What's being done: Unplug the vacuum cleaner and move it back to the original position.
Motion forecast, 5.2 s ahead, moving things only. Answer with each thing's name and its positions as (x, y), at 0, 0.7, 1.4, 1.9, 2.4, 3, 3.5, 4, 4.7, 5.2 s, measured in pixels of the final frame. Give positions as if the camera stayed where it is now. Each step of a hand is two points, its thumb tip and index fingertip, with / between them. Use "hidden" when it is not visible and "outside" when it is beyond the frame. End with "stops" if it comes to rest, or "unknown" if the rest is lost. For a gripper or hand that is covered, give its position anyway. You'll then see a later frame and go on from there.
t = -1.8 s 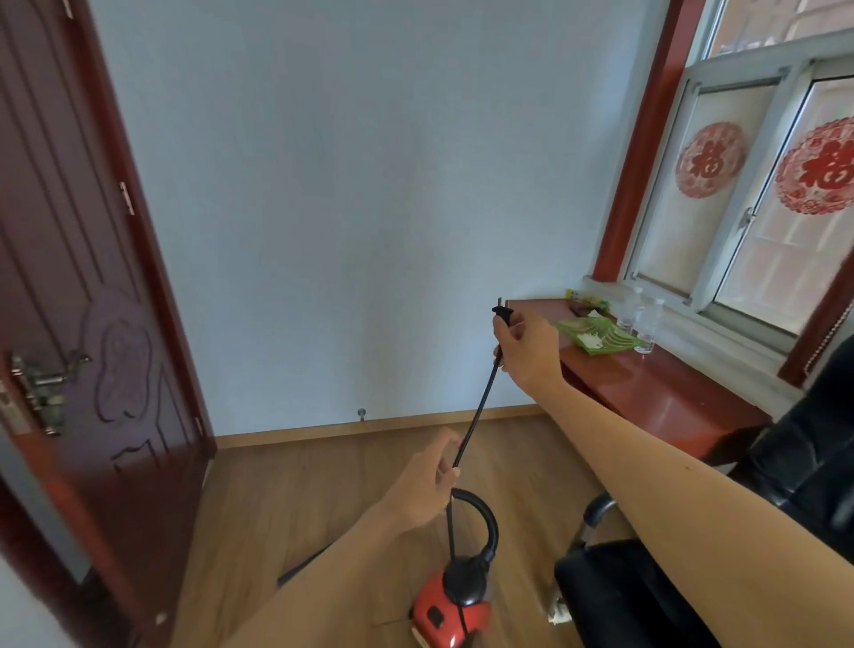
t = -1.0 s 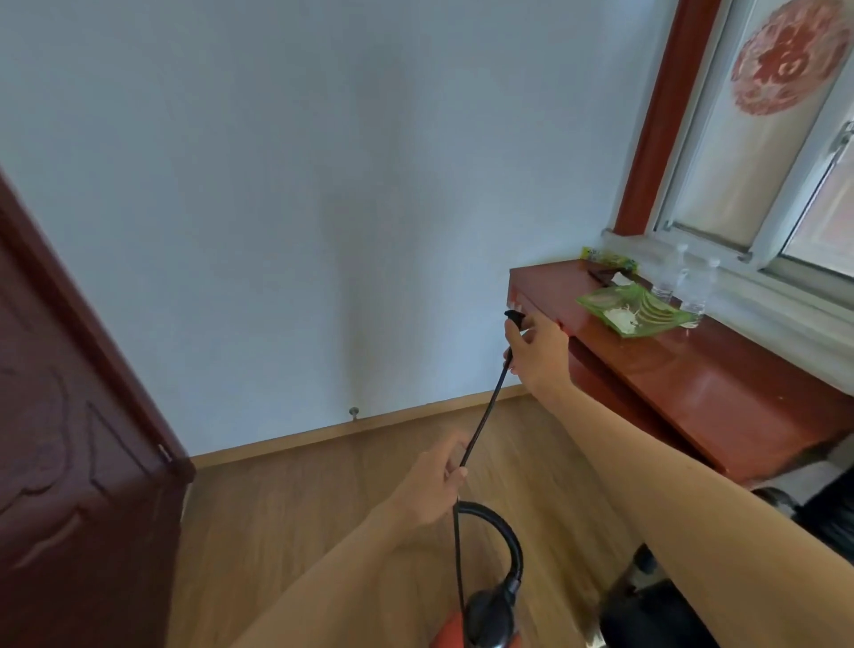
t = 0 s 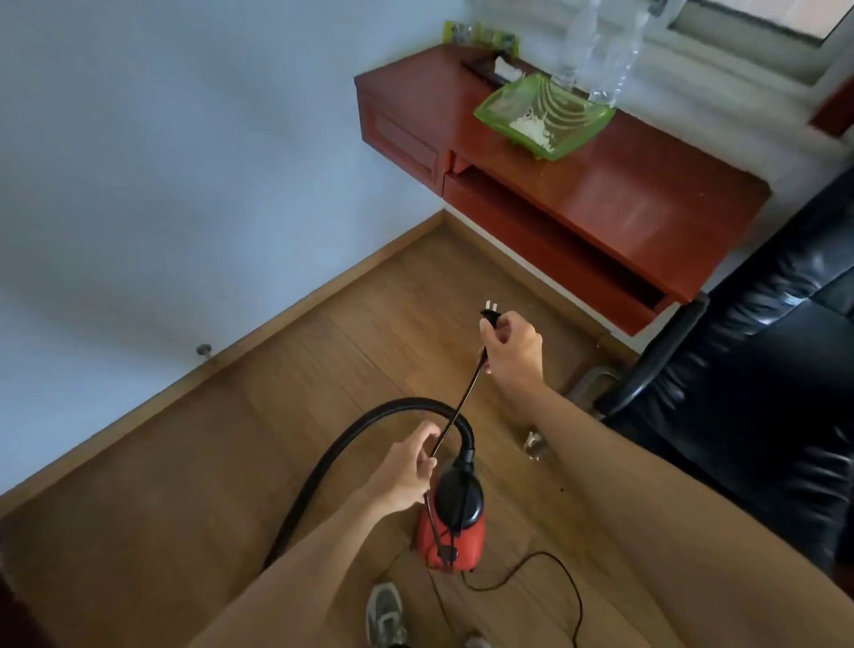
red and black vacuum cleaner with hose: (452, 521) (452, 521) (452, 521) (452, 521) (452, 521) (450, 514) (450, 515) (450, 506) (454, 385) (411, 247)
black power cord with plug: (458, 410) (470, 514) (450, 543) (446, 556) (457, 569) (453, 559) (449, 556) (464, 548) (441, 445) (401, 371)
left hand: (431, 458)/(439, 436) (448, 546)/(456, 533) (436, 565)/(448, 545) (443, 555)/(442, 546) (401, 514)/(394, 508) (361, 447)/(345, 423) (357, 442)/(350, 435) (350, 434)/(341, 433) (321, 314)/(309, 315) (192, 168)/(176, 180)
right hand: (483, 322)/(487, 330) (490, 445)/(493, 454) (472, 469)/(474, 476) (463, 469)/(466, 472) (461, 471)/(466, 472) (454, 487)/(475, 485) (457, 487)/(468, 483) (456, 464)/(461, 460) (457, 320)/(461, 315) (402, 120)/(416, 122)

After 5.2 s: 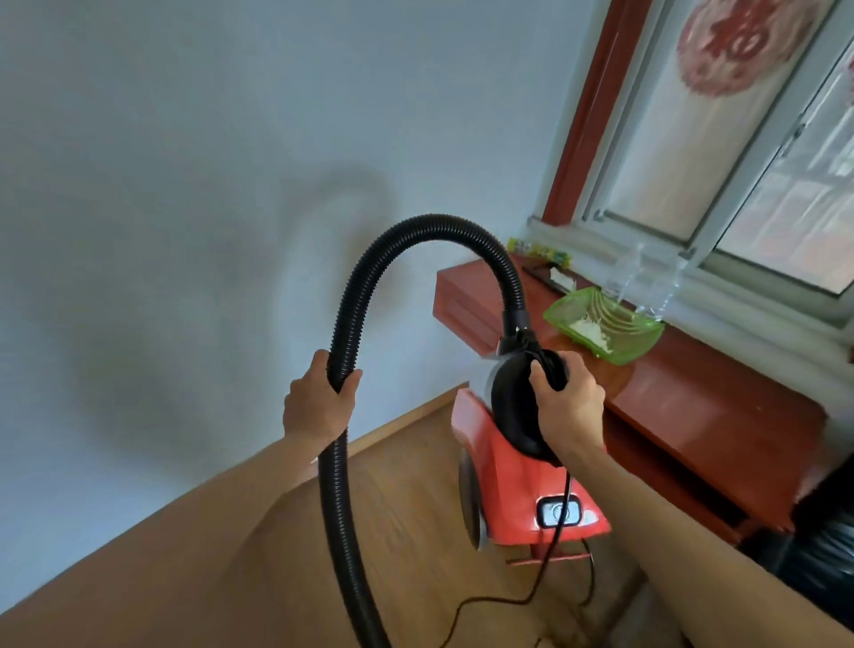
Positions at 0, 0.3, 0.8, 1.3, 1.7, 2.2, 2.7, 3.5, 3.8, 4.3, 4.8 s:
red and black vacuum cleaner with hose: (524, 454) (496, 398) (422, 377) (246, 605) hidden hidden hidden hidden hidden hidden hidden
black power cord with plug: (527, 599) (508, 572) (506, 493) outside hidden hidden hidden hidden hidden hidden hidden
left hand: (356, 368)/(338, 375) (275, 304)/(252, 307) outside unknown
right hand: (539, 361)/(545, 360) (503, 269)/(522, 273) (401, 214)/(421, 210) (41, 443)/(116, 394) unknown

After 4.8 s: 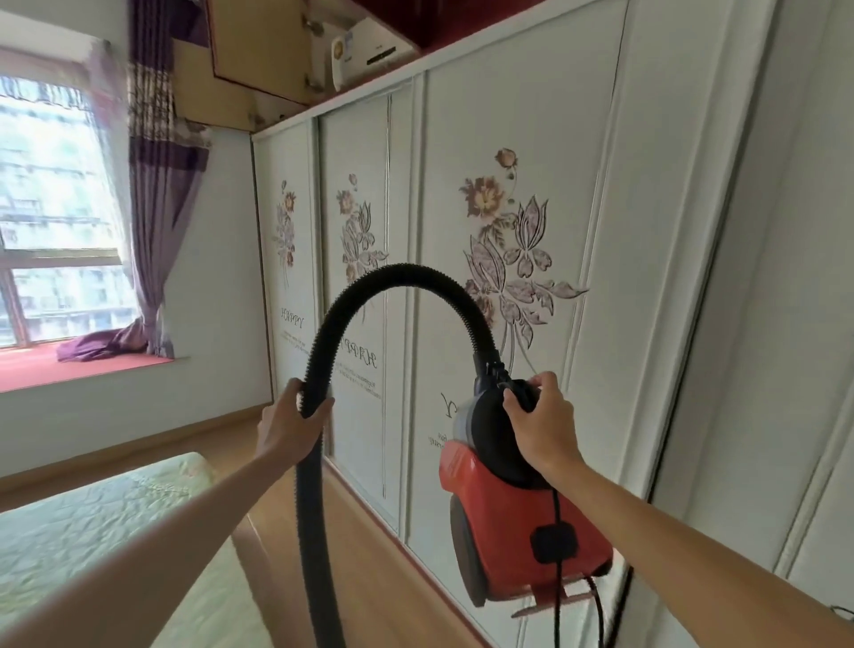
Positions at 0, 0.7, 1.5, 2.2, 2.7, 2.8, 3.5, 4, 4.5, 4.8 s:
red and black vacuum cleaner with hose: (519, 500) (448, 409) (364, 349) (304, 330) (268, 321) (267, 318) (272, 311) (271, 312) (259, 318) (254, 332)
black power cord with plug: (558, 601) (475, 450) (384, 381) (323, 348) (283, 343) (280, 340) (281, 326) (280, 323) (266, 328) (253, 343)
left hand: (331, 400)/(313, 398) (320, 356)/(306, 358) (272, 325)/(260, 326) (224, 315)/(215, 316) (195, 308)/(187, 309) (196, 306)/(187, 307) (213, 300)/(206, 300) (216, 302)/(210, 301) (209, 313)/(203, 313) (212, 328)/(207, 329)
right hand: (507, 387)/(525, 386) (438, 346)/(447, 345) (353, 303)/(361, 303) (291, 296)/(298, 297) (261, 292)/(267, 292) (260, 290)/(265, 290) (267, 288)/(272, 289) (266, 292)/(271, 293) (258, 303)/(262, 304) (256, 320)/(261, 320)

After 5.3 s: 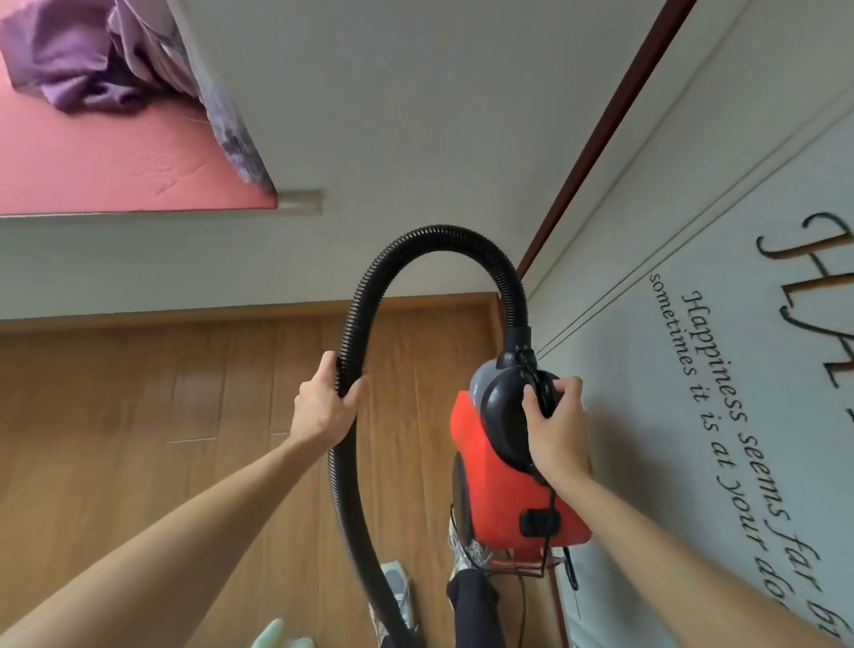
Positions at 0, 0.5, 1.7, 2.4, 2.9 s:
red and black vacuum cleaner with hose: (514, 470) (498, 391) (479, 376) stops
black power cord with plug: (540, 572) (511, 459) (489, 438) (478, 440) (479, 441)
left hand: (364, 375)/(347, 371) (394, 356)/(381, 357) (398, 350)/(386, 353) (393, 349)/(381, 349) (399, 353)/(384, 348)
right hand: (534, 386)/(549, 391) (504, 344)/(514, 346) (479, 342)/(487, 343) (473, 346)/(482, 346) (475, 349)/(485, 343)

